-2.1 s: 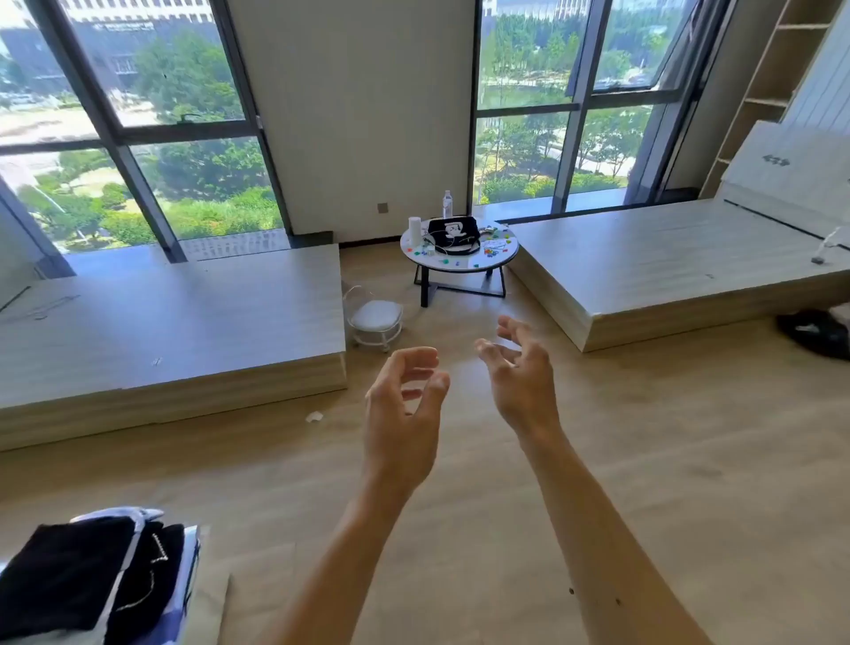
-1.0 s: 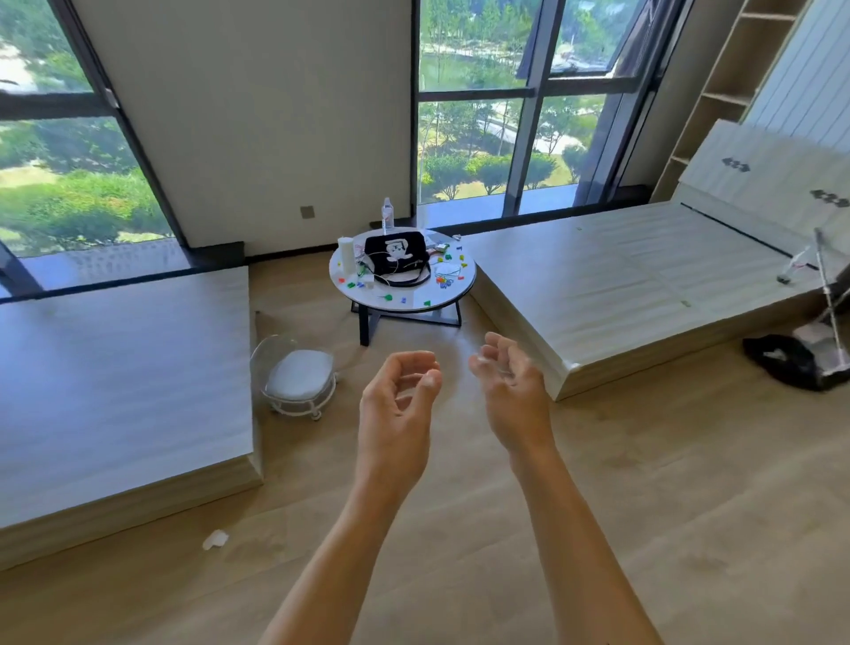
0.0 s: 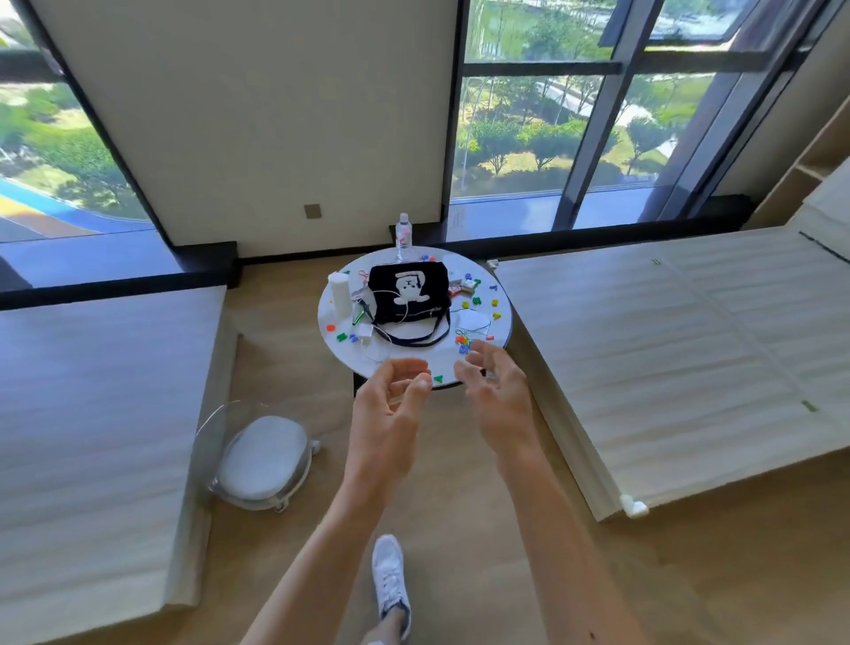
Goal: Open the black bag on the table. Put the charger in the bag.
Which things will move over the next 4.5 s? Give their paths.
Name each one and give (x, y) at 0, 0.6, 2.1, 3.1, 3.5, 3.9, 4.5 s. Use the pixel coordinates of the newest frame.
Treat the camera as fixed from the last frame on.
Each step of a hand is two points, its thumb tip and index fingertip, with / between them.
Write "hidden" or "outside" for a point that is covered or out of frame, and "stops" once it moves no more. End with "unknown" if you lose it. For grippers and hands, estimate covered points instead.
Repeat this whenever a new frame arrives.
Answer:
left hand: (428, 377)/(432, 368) (448, 244)/(452, 241) (436, 315)/(427, 312) (420, 314)/(416, 316) (386, 315)/(388, 313) (386, 321)/(383, 318) (386, 312)/(387, 314)
right hand: (458, 360)/(470, 339) (467, 256)/(474, 249) (441, 315)/(437, 303) (433, 310)/(435, 306) (437, 302)/(439, 300) (436, 306)/(437, 302) (398, 313)/(400, 305)

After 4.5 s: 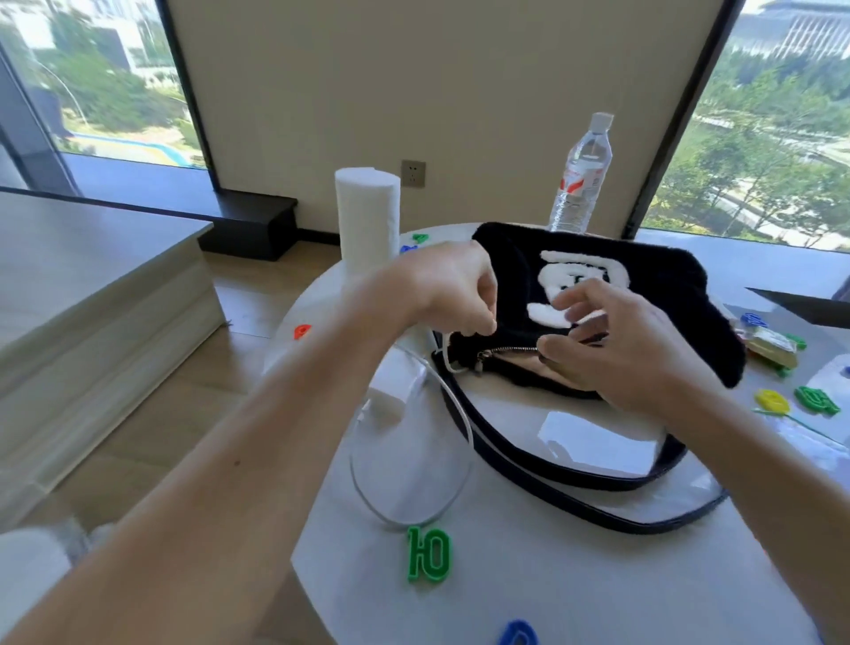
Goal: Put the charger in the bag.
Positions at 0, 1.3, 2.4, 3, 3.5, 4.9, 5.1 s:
white charger with cable: (396, 382) (403, 340) (558, 336) (555, 264) (575, 284) (611, 347) (605, 349)
left hand: (484, 322)/(485, 330) (442, 323)/(418, 315) (615, 397)/(607, 347) (632, 276)/(645, 233) (628, 281)/(642, 271) (666, 389)/(693, 318) (655, 388)/(650, 371)
right hand: (535, 340)/(549, 310) (536, 356)/(545, 324) (724, 248)/(706, 265) (675, 290)/(673, 287) (651, 267)/(625, 273) (683, 249)/(678, 255) (687, 241)/(662, 250)

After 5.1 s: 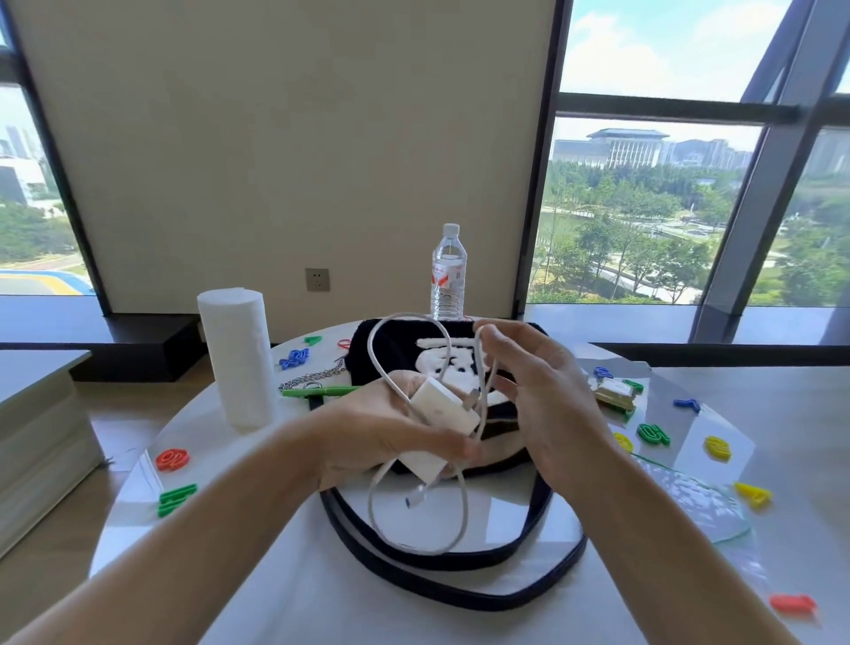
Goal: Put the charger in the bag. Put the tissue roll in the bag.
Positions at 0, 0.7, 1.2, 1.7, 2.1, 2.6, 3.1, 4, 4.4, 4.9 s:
black furry bag with white bear: (445, 366) (445, 366) (445, 366) (441, 394) (453, 393) (417, 379) (438, 351) (429, 388) (434, 394) (434, 394)
white charger with cable: (437, 426) (437, 375) (470, 386) (564, 376) (583, 366) (463, 352) hidden hidden hidden hidden
white tissue roll: (238, 358) (238, 358) (238, 358) (238, 358) (238, 358) (238, 358) (238, 358) (238, 358) (238, 358) (227, 327)
left hand: (472, 454)/(472, 439) (404, 305)/(459, 352) (480, 360)/(462, 385) (405, 426)/(399, 418) (383, 396)/(394, 403) (408, 374)/(414, 354) (406, 365)/(432, 316) (404, 441)/(428, 417) (234, 330)/(238, 327) (231, 355)/(223, 345)
right hand: (475, 326)/(463, 334) (401, 423)/(441, 303) (429, 434)/(425, 387) (557, 331)/(542, 344) (555, 361)/(552, 354) (426, 376)/(440, 337) (433, 359)/(430, 342) (421, 343)/(439, 336) (289, 275)/(311, 259) (208, 316)/(253, 290)

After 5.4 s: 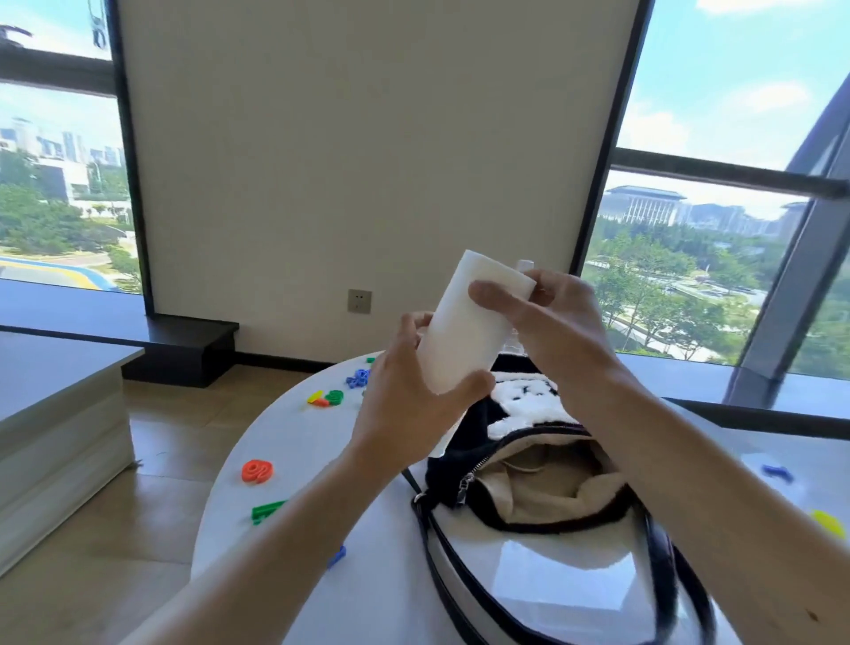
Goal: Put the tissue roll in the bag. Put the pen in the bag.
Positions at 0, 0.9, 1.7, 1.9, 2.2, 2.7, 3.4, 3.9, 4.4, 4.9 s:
black furry bag with white bear: (531, 446) (531, 446) (538, 433) (530, 425) (539, 425) (559, 392) (530, 410) (520, 405) (510, 450) (531, 428)
white tissue roll: (471, 323) (665, 401) (657, 368) (600, 401) (537, 388) hidden hidden hidden hidden hidden
green pen: (399, 417) (399, 417) (399, 417) (399, 417) (399, 417) (399, 417) (399, 417) (396, 418) (394, 377) (584, 403)
left hand: (492, 376)/(445, 323) (577, 421)/(561, 412) (504, 423)/(514, 388) (514, 414)/(533, 383) (517, 410)/(535, 376) (527, 423)/(540, 357) (502, 446)/(514, 438) (491, 458)/(479, 454) (491, 455)/(480, 446) (484, 440)/(516, 431)
right hand: (469, 286)/(492, 295) (664, 383)/(661, 372) (647, 394)/(675, 349) (588, 437)/(614, 369) (547, 422)/(547, 374) (551, 454)/(531, 383) (541, 447)/(565, 457) (394, 415)/(393, 395) (399, 384)/(391, 375) (580, 413)/(592, 406)

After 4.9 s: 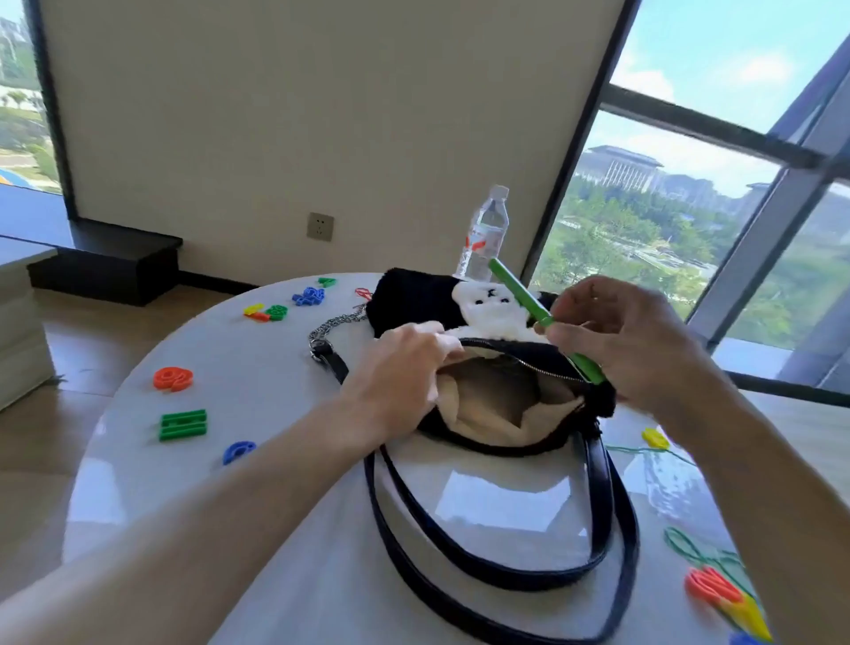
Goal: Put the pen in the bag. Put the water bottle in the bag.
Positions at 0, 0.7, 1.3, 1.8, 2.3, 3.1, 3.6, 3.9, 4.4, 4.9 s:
black furry bag with white bear: (485, 352) (516, 347) (495, 356) (487, 342) (487, 342) (503, 351) (491, 348) (492, 348) (514, 334) (504, 353)
green pen: (545, 321) (520, 361) (503, 389) stops
clear water bottle with red label: (483, 235) (483, 235) (483, 235) (483, 235) (480, 240) (583, 211) (594, 313) (497, 323) hidden hidden
left hand: (434, 359)/(469, 352) (456, 357)/(479, 301) (461, 397)/(446, 357) (470, 381)/(453, 379) (462, 381)/(447, 388) (435, 373)/(451, 373) (459, 337)/(481, 272) (461, 331)/(487, 274) (468, 332)/(521, 265) (449, 396)/(469, 374)
right hand: (539, 332)/(553, 324) (476, 393)/(481, 383) (489, 285)/(493, 296) (473, 221)/(523, 158) (469, 237)/(497, 187) (587, 198)/(696, 95) (587, 334)/(723, 215) (494, 354)/(509, 314) (479, 332)/(471, 321) (497, 420)/(478, 411)

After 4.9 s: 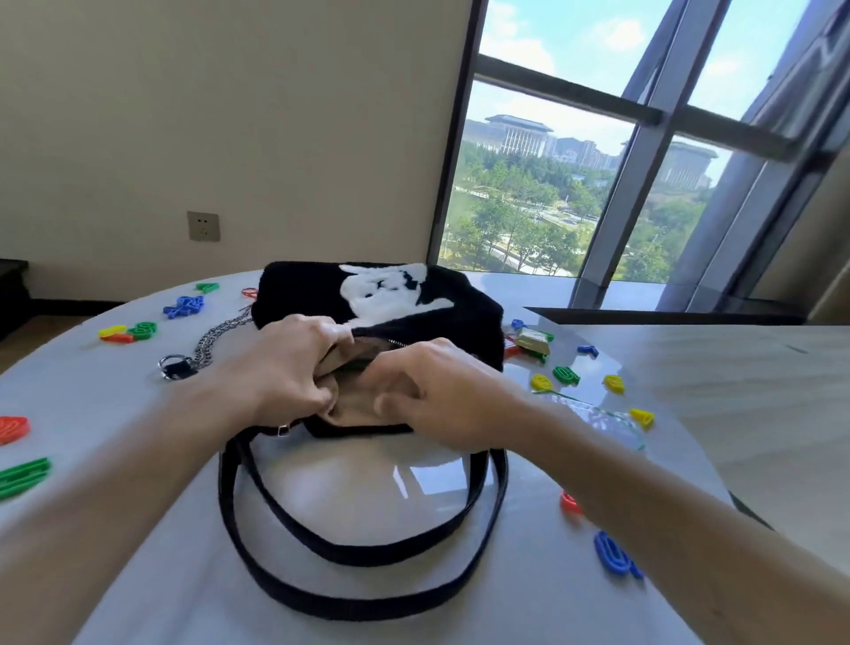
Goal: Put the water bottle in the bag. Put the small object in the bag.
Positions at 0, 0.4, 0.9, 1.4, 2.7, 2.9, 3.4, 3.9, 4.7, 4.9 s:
black furry bag with white bear: (379, 332) (394, 338) (407, 331) (400, 333) (382, 312) (376, 313) (379, 332) (385, 341) (412, 342) (411, 341)
clear plastic pegboard: (604, 423) (604, 423) (604, 423) (604, 423) (604, 423) (604, 423) (604, 423) (604, 423) (586, 432) (584, 425)
left hand: (334, 384)/(352, 358) (366, 375)/(355, 376) (410, 356)/(401, 350) (412, 352)/(407, 331) (359, 261)/(342, 296) (369, 284)/(348, 318) (353, 362)/(340, 358) (353, 371)/(336, 350) (420, 356)/(404, 330) (431, 353)/(414, 327)
right hand: (379, 398)/(361, 393) (529, 290)/(535, 283) (493, 313)/(499, 308) (476, 293)/(499, 301) (385, 353)/(365, 319) (369, 324)/(366, 326) (388, 405)/(358, 370) (443, 340)/(426, 348) (559, 440)/(561, 398) (557, 412)/(565, 385)

